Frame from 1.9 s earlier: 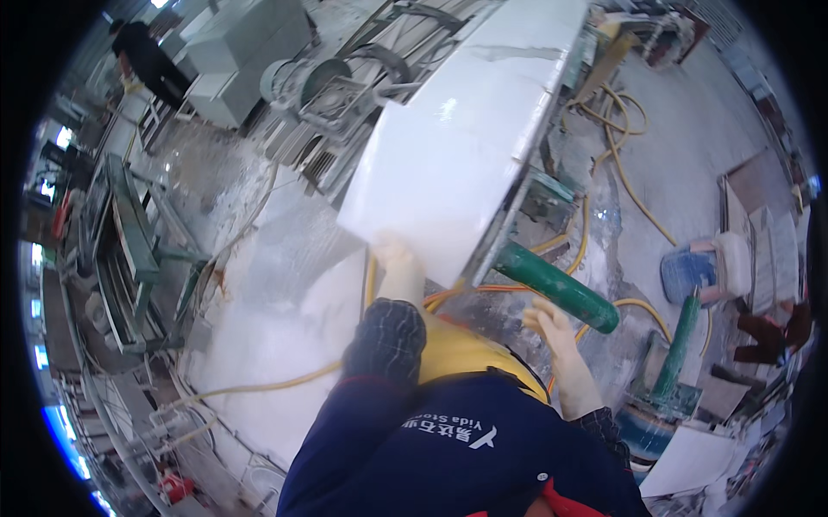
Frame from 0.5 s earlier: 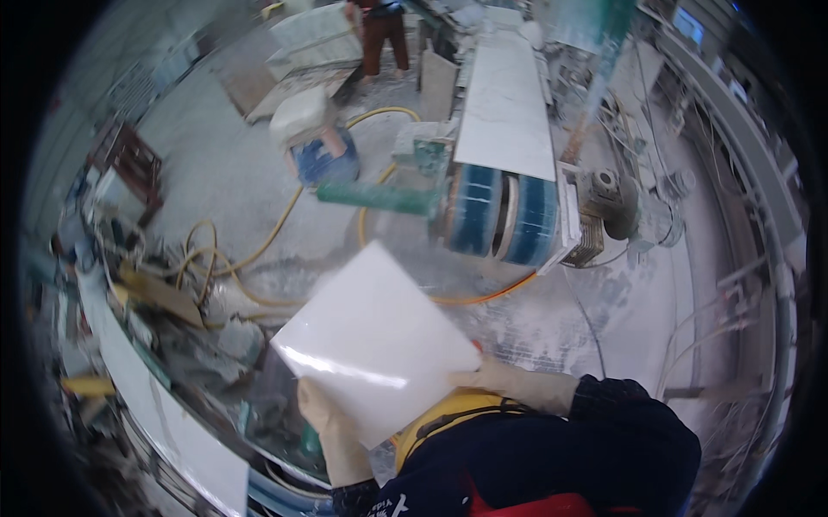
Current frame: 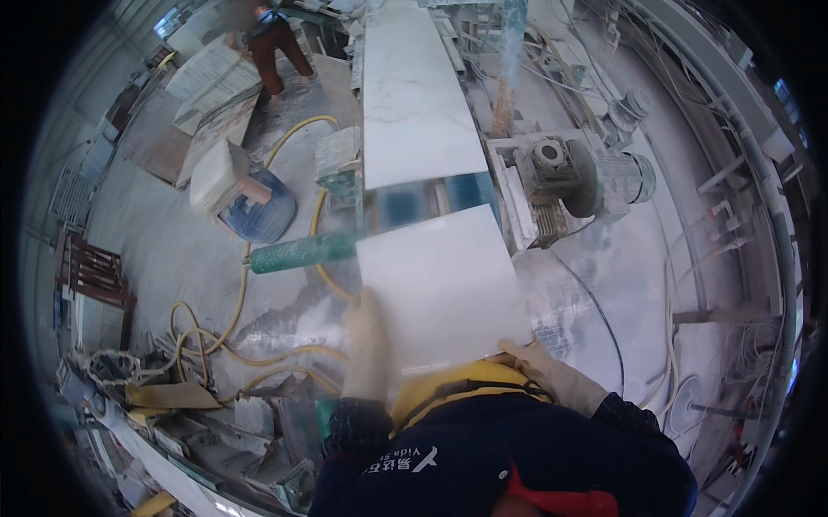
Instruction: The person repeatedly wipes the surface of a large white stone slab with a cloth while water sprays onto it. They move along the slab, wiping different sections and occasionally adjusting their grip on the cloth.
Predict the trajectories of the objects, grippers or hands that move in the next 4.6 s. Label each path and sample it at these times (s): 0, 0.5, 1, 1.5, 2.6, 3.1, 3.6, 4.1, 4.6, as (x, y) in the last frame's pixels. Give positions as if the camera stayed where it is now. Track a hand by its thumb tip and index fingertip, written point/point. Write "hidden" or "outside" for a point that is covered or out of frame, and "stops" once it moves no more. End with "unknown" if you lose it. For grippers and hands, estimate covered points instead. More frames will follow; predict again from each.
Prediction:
plain white square stone tile: (442, 287) (427, 247) (425, 231) (425, 215) (427, 198) (436, 183) (436, 183) (434, 182) (434, 176)
left hand: (366, 290)/(371, 292) (377, 251)/(383, 250) (374, 238)/(382, 239) (371, 231)/(369, 233) (404, 198)/(394, 174) (399, 197)/(390, 174) (396, 196)/(388, 171) (395, 194)/(386, 169) (395, 188)/(387, 166)
right hand: (501, 344)/(496, 333) (496, 313)/(493, 310) (498, 302)/(495, 300) (491, 289)/(485, 292) (446, 184)/(448, 160) (434, 182)/(440, 155) (431, 179)/(438, 154) (431, 175)/(437, 152) (430, 172)/(436, 148)

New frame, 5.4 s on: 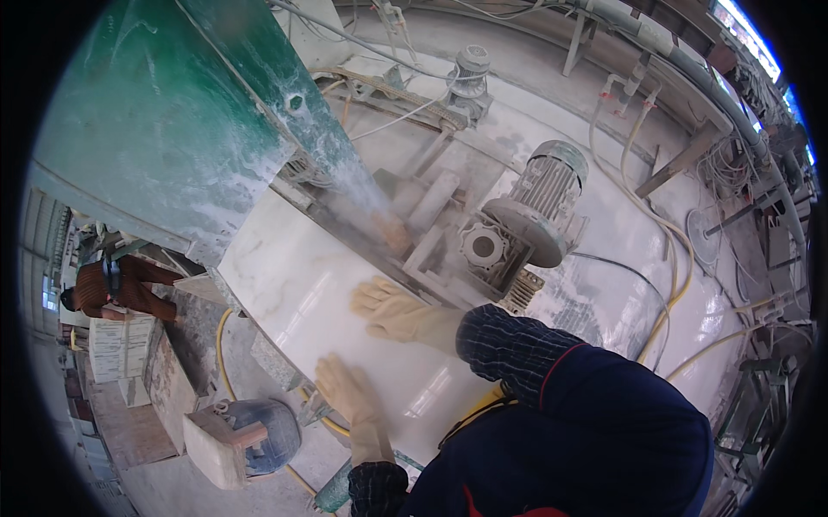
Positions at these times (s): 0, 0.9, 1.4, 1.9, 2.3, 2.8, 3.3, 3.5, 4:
plain white square stone tile: (392, 359) (404, 380) (412, 403) (430, 402) (413, 441) stops
left hand: (355, 369)/(332, 356) (341, 358)/(321, 344) (430, 410)/(410, 396) outside outside outside outside outside outside
right hand: (370, 330)/(354, 305) (426, 375)/(408, 357) (449, 394)/(422, 374) (445, 393)/(420, 373) (498, 412)/(471, 403) (521, 420)/(511, 409) (525, 442)/(513, 435) (526, 431)/(514, 422) (518, 453)/(509, 445)

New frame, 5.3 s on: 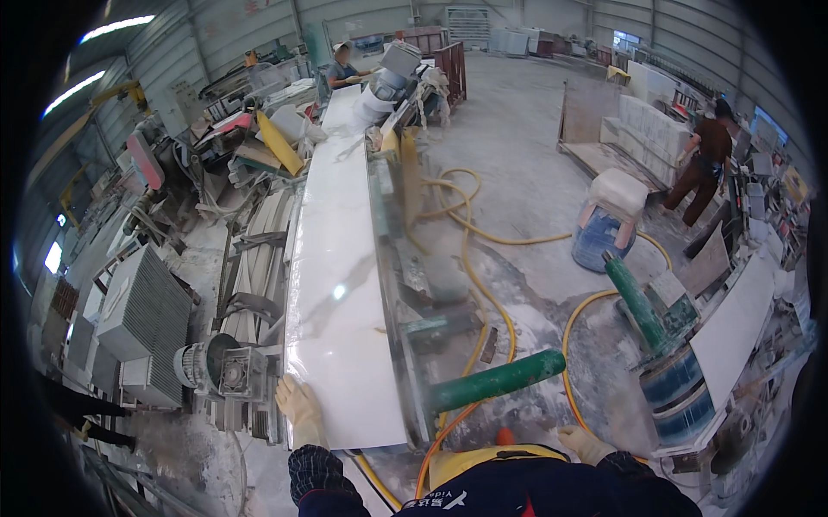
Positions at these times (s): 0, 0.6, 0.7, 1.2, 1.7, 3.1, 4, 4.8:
plain white square stone tile: (344, 390) (334, 397) (331, 396) (334, 400) (338, 400) (341, 412) (344, 412) (338, 419)
left hand: (303, 386)/(286, 377) (297, 440)/(281, 432) (296, 448)/(281, 444) (324, 431)/(325, 433) (354, 439)/(338, 440) (346, 449)/(337, 456) (343, 452)/(339, 457) (334, 450)/(340, 446)
right hand: (557, 435)/(556, 432) (542, 433)/(542, 427) (544, 433)/(544, 428) (551, 438)/(548, 434) (549, 437)/(547, 433) (535, 428)/(532, 426) (499, 414)/(494, 412) (476, 284)/(472, 260)

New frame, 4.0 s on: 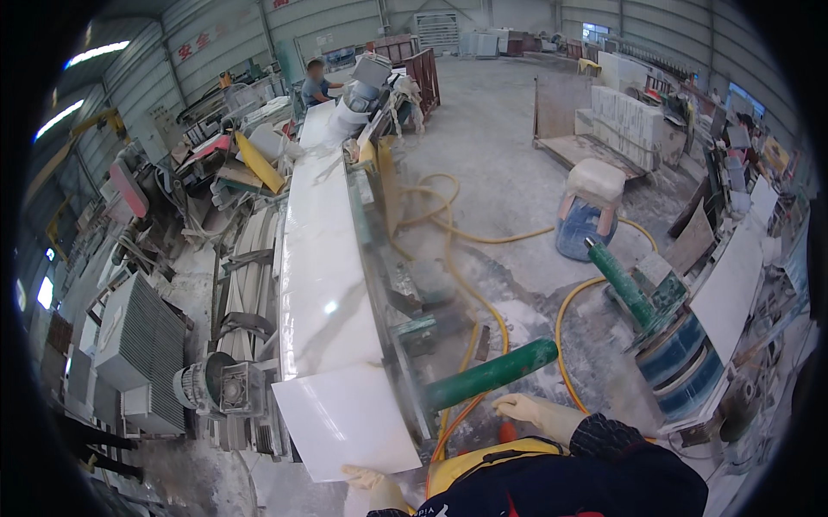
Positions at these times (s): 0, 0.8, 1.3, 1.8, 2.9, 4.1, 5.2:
plain white square stone tile: (345, 421) (339, 428) (346, 428) (349, 435) (646, 353) (713, 342) (723, 327)
left hand: (349, 461)/(345, 467) (339, 459)/(345, 456) (345, 464)/(359, 452) (352, 464)/(367, 456) (571, 343)/(565, 354) (648, 340)/(641, 345) (656, 331)/(649, 330)
right hand: (499, 407)/(493, 406) (460, 279)/(454, 257) (391, 364)/(389, 352) (371, 401)/(374, 393) (645, 422)/(642, 428) (680, 421)/(686, 419) (682, 414)/(687, 413)

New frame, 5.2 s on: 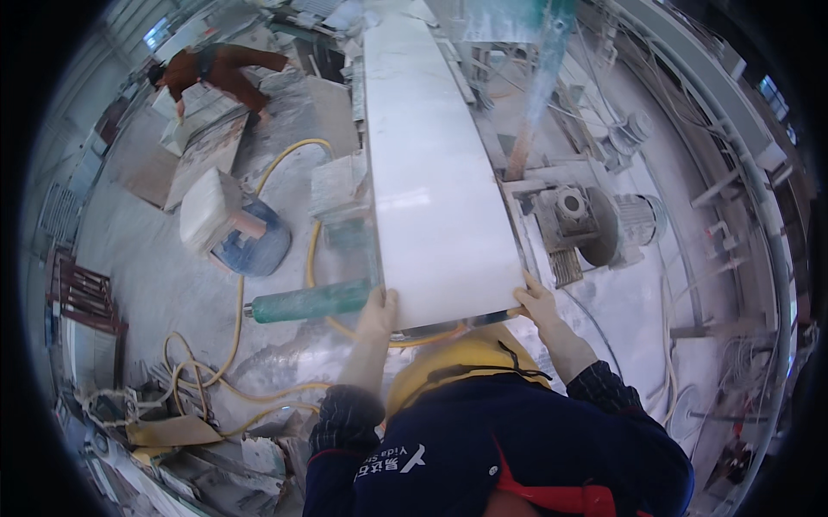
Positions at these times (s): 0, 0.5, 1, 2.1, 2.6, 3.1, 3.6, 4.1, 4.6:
plain white square stone tile: (450, 262) (383, 347) (416, 338) outside stops
left hand: (390, 290)/(385, 288) (363, 366)/(362, 360) outside/(383, 514) outside outside outside outside outside outside
right hand: (519, 294)/(522, 274) (443, 301)/(430, 285) (415, 303)/(397, 286) (386, 346)/(388, 337) (320, 430)/(310, 421) outside/(340, 515) (334, 505)/(331, 497) (355, 496)/(356, 492) (365, 494)/(366, 487)

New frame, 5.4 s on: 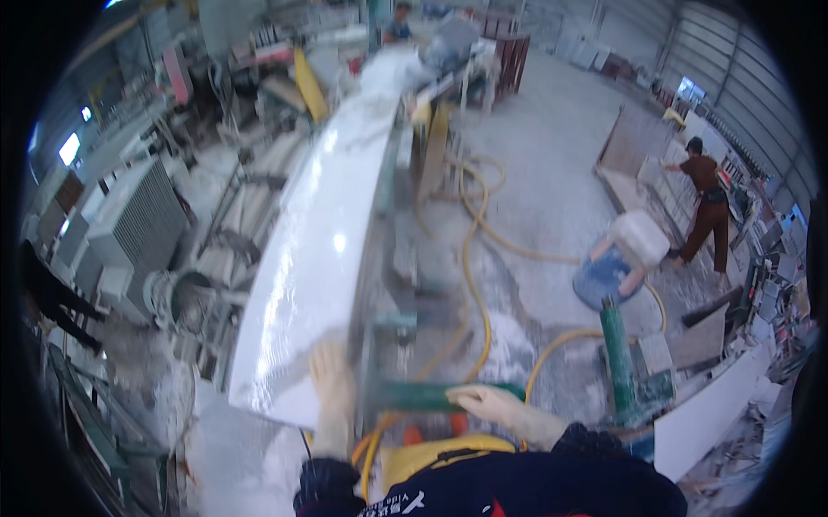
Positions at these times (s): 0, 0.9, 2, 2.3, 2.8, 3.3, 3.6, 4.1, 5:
white stone tile with thick grey vein: (295, 372) (290, 381) (283, 376) (283, 385) (298, 417) (501, 395) (655, 433) (679, 486) (678, 468)
left hand: (342, 362)/(336, 342) (314, 394)/(301, 377) (317, 404)/(300, 389) (314, 417)/(299, 402) (311, 416)/(299, 406) (351, 388)/(360, 383) (523, 378)/(525, 384) (613, 425)/(603, 428) (615, 419)/(607, 417)
right hand: (459, 400)/(452, 395) (454, 406)/(446, 403) (333, 361)/(334, 354) (321, 357)/(322, 352) (320, 409)/(331, 404) (488, 435)/(473, 424) (580, 474)/(571, 459) (588, 513)/(584, 503) (591, 502)/(588, 493)

